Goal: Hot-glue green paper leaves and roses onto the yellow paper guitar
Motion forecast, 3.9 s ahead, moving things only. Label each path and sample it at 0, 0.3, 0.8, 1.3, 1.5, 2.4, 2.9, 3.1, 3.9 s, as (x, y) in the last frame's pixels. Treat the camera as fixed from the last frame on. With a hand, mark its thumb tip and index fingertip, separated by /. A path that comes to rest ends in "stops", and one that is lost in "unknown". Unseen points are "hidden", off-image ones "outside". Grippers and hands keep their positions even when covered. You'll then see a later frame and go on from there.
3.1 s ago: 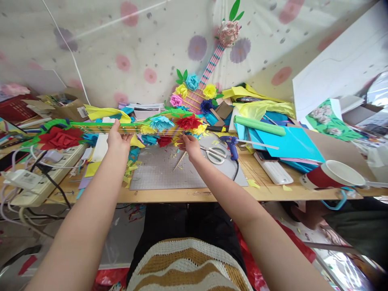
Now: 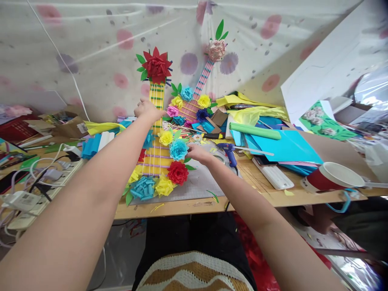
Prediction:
yellow paper guitar with roses: (156, 137) (161, 148) (164, 147) (167, 146) (167, 150) stops
left hand: (168, 112)/(145, 101) (158, 118)/(152, 108) (171, 162)/(173, 146) (171, 163)/(174, 148) (169, 164)/(172, 149) (166, 163)/(171, 148) (167, 163)/(172, 149) (166, 163)/(171, 148) (169, 163)/(174, 150)
right hand: (183, 158)/(181, 155) (184, 159)/(183, 158) (187, 161)/(186, 160) (189, 162)/(188, 160) (188, 165)/(187, 162) (194, 153)/(192, 147) (197, 153)/(195, 147) stops

